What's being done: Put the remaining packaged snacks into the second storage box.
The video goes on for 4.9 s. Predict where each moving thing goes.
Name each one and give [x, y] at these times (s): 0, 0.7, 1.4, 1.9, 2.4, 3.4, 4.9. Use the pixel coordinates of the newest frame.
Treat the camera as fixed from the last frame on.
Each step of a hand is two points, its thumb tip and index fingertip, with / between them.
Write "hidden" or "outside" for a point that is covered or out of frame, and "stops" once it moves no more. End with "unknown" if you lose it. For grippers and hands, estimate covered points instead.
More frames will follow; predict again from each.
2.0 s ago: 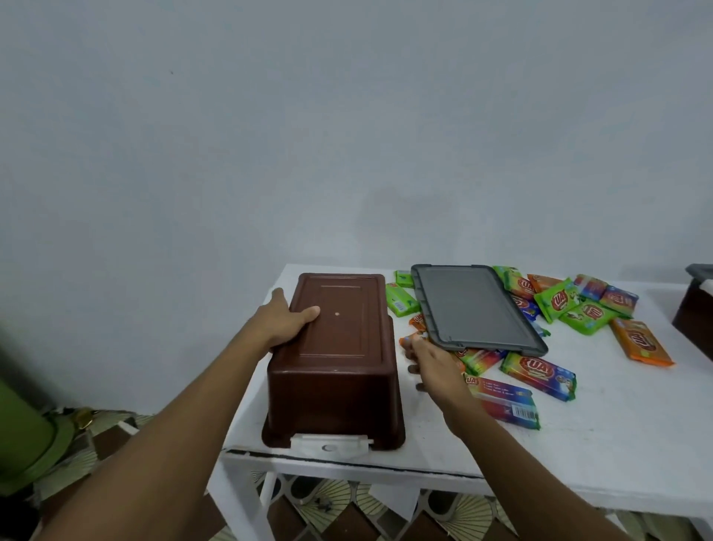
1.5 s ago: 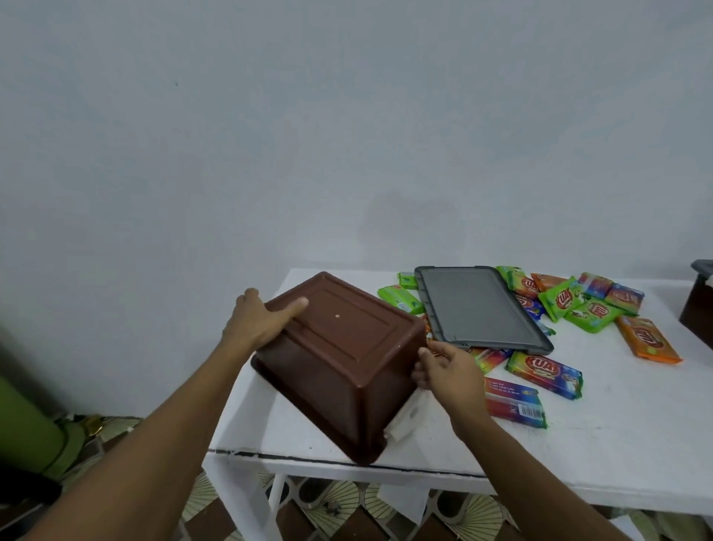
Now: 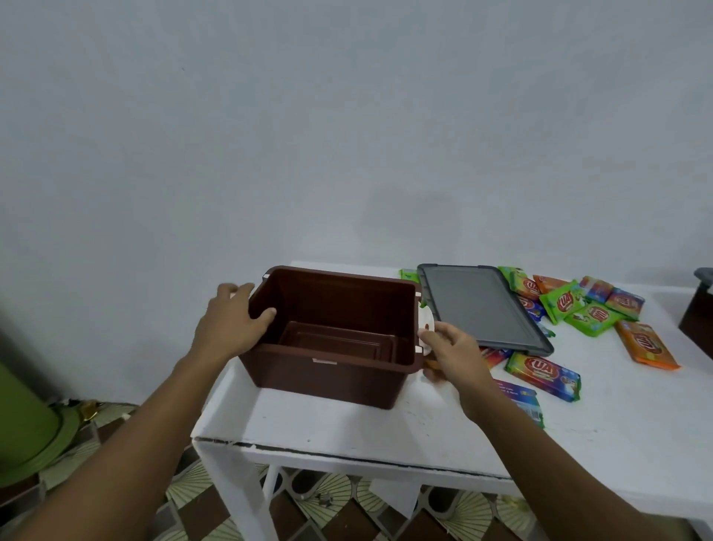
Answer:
rainbow snack pack: [519, 403] [519, 403] [521, 400] [515, 423] [442, 310] [313, 336] [318, 335]
rainbow snack pack: [544, 375] [544, 375] [591, 410] [585, 406] [525, 327] [366, 340] [366, 341]
orange snack pack: [432, 366] [432, 366] [432, 366] [432, 366] [432, 366] hidden [433, 351]
rainbow snack pack: [495, 357] [495, 357] [495, 357] [495, 357] [495, 357] hidden [559, 389]
left hand: [272, 308]/[252, 284] [517, 387]/[520, 369] [527, 385]/[522, 381] [536, 450]/[519, 380] [461, 333]/[453, 288] [295, 349]/[321, 322] [480, 396]/[468, 373]
right hand: [426, 329]/[426, 326] [559, 403]/[555, 369] [592, 435]/[598, 390] [589, 439]/[589, 385] [520, 308]/[513, 318] [376, 329]/[367, 319] [552, 422]/[559, 382]

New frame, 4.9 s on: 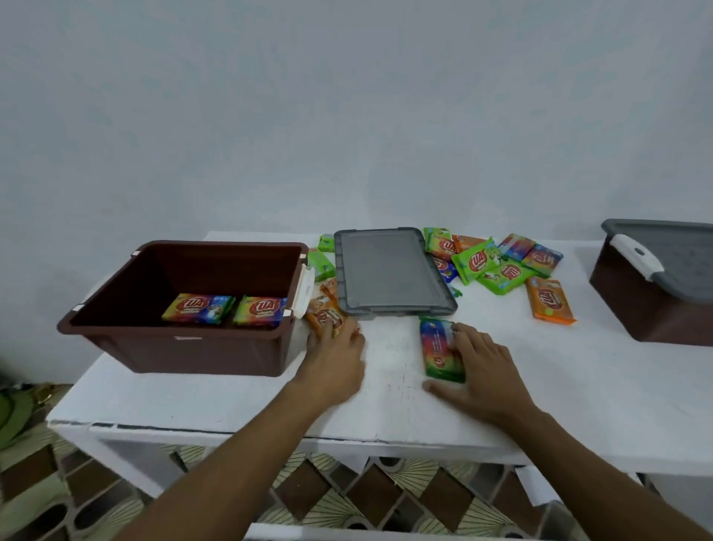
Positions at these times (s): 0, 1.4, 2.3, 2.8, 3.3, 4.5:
orange snack pack: [325, 318] [388, 345] [225, 260] [187, 335] stops
rainbow snack pack: [441, 349] [482, 380] [348, 269] [243, 326] [244, 337] [244, 337]
left hand: [361, 360]/[357, 338] [398, 370]/[381, 322] [239, 242]/[244, 245] [183, 328]/[204, 329] [191, 313]/[210, 312] [462, 299]/[459, 292]
right hand: [425, 383]/[445, 342] [501, 376]/[463, 349] [336, 254]/[342, 256] [246, 319]/[242, 314] [255, 312]/[259, 308] [529, 326]/[542, 302]

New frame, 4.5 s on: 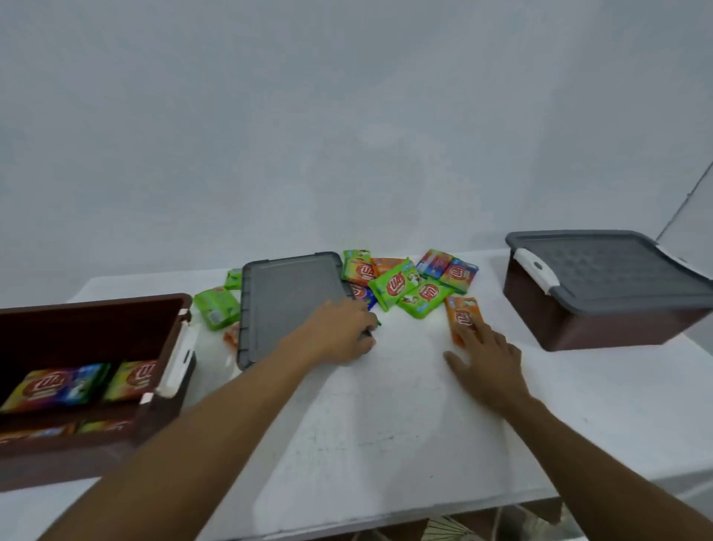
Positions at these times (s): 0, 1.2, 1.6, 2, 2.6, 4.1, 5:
green snack pack: [394, 283] [366, 297] [311, 285] [154, 298] [44, 389] [41, 382] [41, 382]
green snack pack: [424, 297] [429, 295] [403, 297] [289, 274] [123, 369] hidden hidden
orange snack pack: [465, 317] [465, 317] [465, 317] [465, 317] [465, 317] [465, 317] [463, 332]
left hand: [375, 337]/[373, 326] [357, 294]/[362, 287] [317, 273]/[306, 274] [162, 280]/[162, 284] [13, 420]/[50, 367] [287, 306]/[287, 299] [400, 291]/[395, 262]
right hand: [448, 353]/[459, 323] [412, 303]/[433, 295] [407, 297]/[408, 293] [297, 274]/[286, 262] [114, 387]/[122, 345] [402, 348]/[404, 328] [454, 344]/[476, 316]

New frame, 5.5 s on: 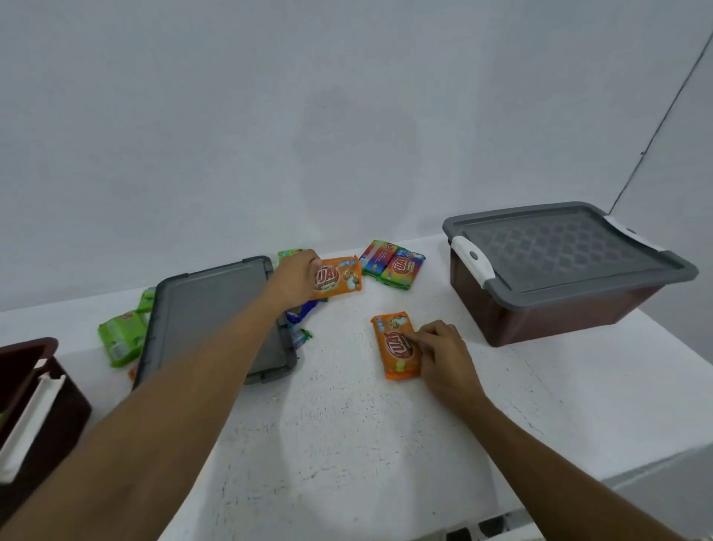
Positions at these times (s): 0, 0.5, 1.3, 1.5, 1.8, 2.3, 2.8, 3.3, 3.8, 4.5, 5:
loose gray box lid: [212, 318] [212, 318] [212, 318] [212, 318] [212, 318] [212, 318] [212, 318] [212, 318] [209, 329] [372, 377] [367, 358]
green snack pack: hidden outside outside outside outside outside outside outside [5, 437] stops
orange snack pack: [332, 277] [280, 331] outside outside outside outside stops
orange snack pack: [397, 345] [374, 360] [150, 342] outside outside outside outside stops
blue snack pack: hidden hidden hidden hidden hidden hidden hidden hidden hidden [173, 342] [209, 333]
left hand: [318, 257]/[315, 271] [291, 303]/[276, 317] outside outside outside outside outside outside outside [174, 314]/[180, 305] [199, 357]/[203, 306]
right hand: [417, 343]/[404, 329] [369, 383]/[379, 346] [96, 332]/[119, 322] outside outside outside outside outside [160, 379]/[172, 341] [318, 361]/[328, 345] [250, 366]/[245, 327]

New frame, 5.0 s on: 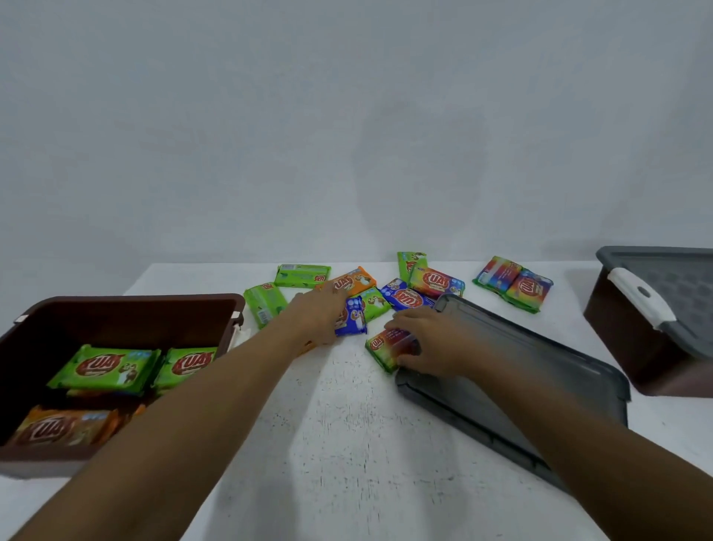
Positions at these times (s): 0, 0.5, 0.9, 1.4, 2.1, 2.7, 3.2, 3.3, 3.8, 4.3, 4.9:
blue snack pack: [348, 317] [300, 267] [153, 280] [99, 364] [89, 363] stops
rainbow snack pack: [392, 346] [374, 296] [313, 271] [155, 346] [190, 358] stops
orange snack pack: [299, 336] [299, 336] [299, 336] [299, 336] [299, 336] [299, 336] [319, 336] [313, 333] [264, 264] [175, 286] [87, 408]
orange snack pack: [350, 282] [350, 282] [350, 282] [350, 282] [350, 282] [350, 282] [350, 282] [350, 282] [336, 291] [327, 279] [163, 411]
left hand: [336, 337]/[341, 291] [302, 298]/[299, 254] [183, 263]/[169, 272] [95, 392]/[130, 325] [124, 340]/[107, 335] [308, 301]/[306, 288] [318, 356]/[324, 323] [320, 346]/[326, 318] [278, 243]/[270, 250] [197, 263]/[192, 271] [87, 406]/[109, 400]
right hand: [394, 356]/[386, 318] [364, 309]/[363, 287] [304, 257]/[317, 232] [156, 346]/[128, 345] [180, 338]/[187, 326] [381, 334]/[357, 301] [387, 300]/[380, 305] [386, 289]/[371, 283] [352, 303]/[343, 276] [316, 300]/[329, 269] [148, 393]/[156, 389]

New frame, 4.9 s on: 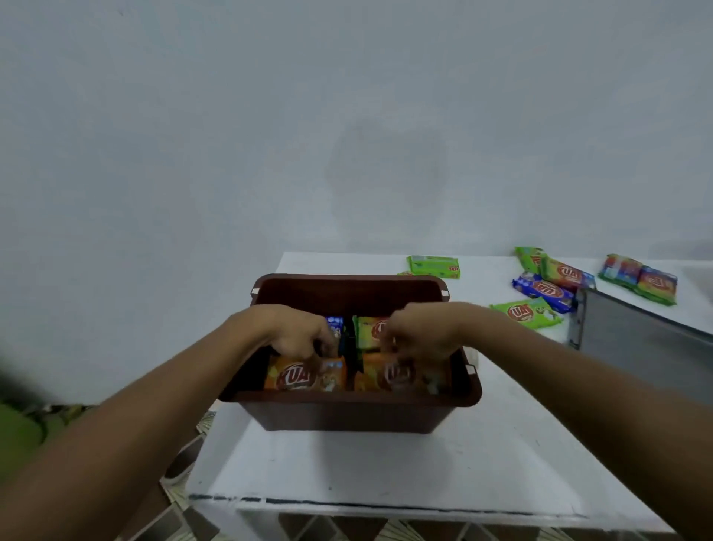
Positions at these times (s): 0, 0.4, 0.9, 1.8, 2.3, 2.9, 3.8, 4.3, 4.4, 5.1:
orange snack pack: [305, 373] [297, 387] [297, 387] [297, 387] [297, 387] [297, 387] [297, 387] [297, 387] [297, 387] hidden
green snack pack: [441, 287] [441, 287] [441, 287] [428, 287] [456, 269] [400, 230] [315, 328] stops
green snack pack: [526, 313] [526, 313] [526, 313] [515, 308] [513, 305] [497, 261] [385, 327] [391, 325] [391, 325] hidden
left hand: [325, 369]/[331, 365] [316, 373]/[325, 369] [439, 262]/[437, 261] [431, 293]/[434, 273] [457, 289]/[464, 257] [416, 247]/[413, 212] [311, 348]/[322, 310] [376, 290]/[369, 284] [409, 282]/[403, 278] [525, 283]/[528, 262]
right hand: [393, 357]/[389, 355] [408, 357]/[400, 356] [520, 290]/[505, 296] [514, 318]/[505, 293] [510, 316]/[506, 290] [481, 278]/[487, 244] [395, 329]/[389, 310] [435, 297]/[435, 294] [482, 294]/[479, 290] [579, 279]/[581, 261]

